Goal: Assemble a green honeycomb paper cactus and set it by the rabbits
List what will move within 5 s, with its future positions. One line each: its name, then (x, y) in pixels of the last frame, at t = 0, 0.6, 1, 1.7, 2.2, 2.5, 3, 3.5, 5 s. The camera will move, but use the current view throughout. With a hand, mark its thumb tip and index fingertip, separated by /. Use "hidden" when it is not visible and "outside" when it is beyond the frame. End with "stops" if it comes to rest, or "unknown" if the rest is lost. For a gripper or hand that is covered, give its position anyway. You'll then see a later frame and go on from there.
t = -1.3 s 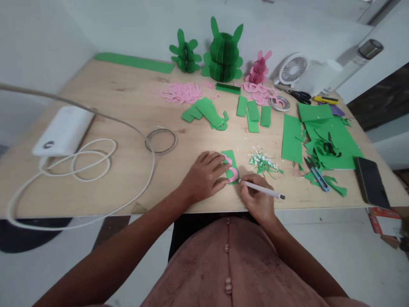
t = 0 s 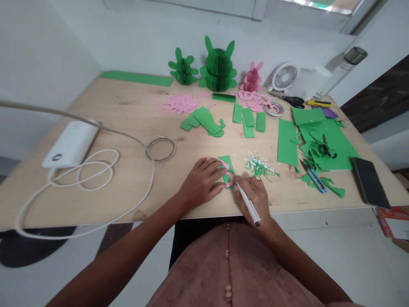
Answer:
white pen: (247, 203) (246, 203) (245, 204) (246, 204) (245, 204) (246, 205) (246, 204) (264, 188) (259, 182)
left hand: (225, 184)/(228, 174) (221, 182)/(228, 172) (222, 183)/(227, 173) (220, 183)/(227, 172) (224, 191)/(231, 182) (226, 197)/(234, 187) stops
right hand: (236, 186)/(232, 179) (236, 187)/(232, 179) (236, 188)/(231, 180) (236, 188)/(231, 179) (237, 188)/(231, 178) (237, 187)/(231, 178) (237, 187)/(231, 177) (244, 182)/(241, 179) (242, 179)/(240, 181)

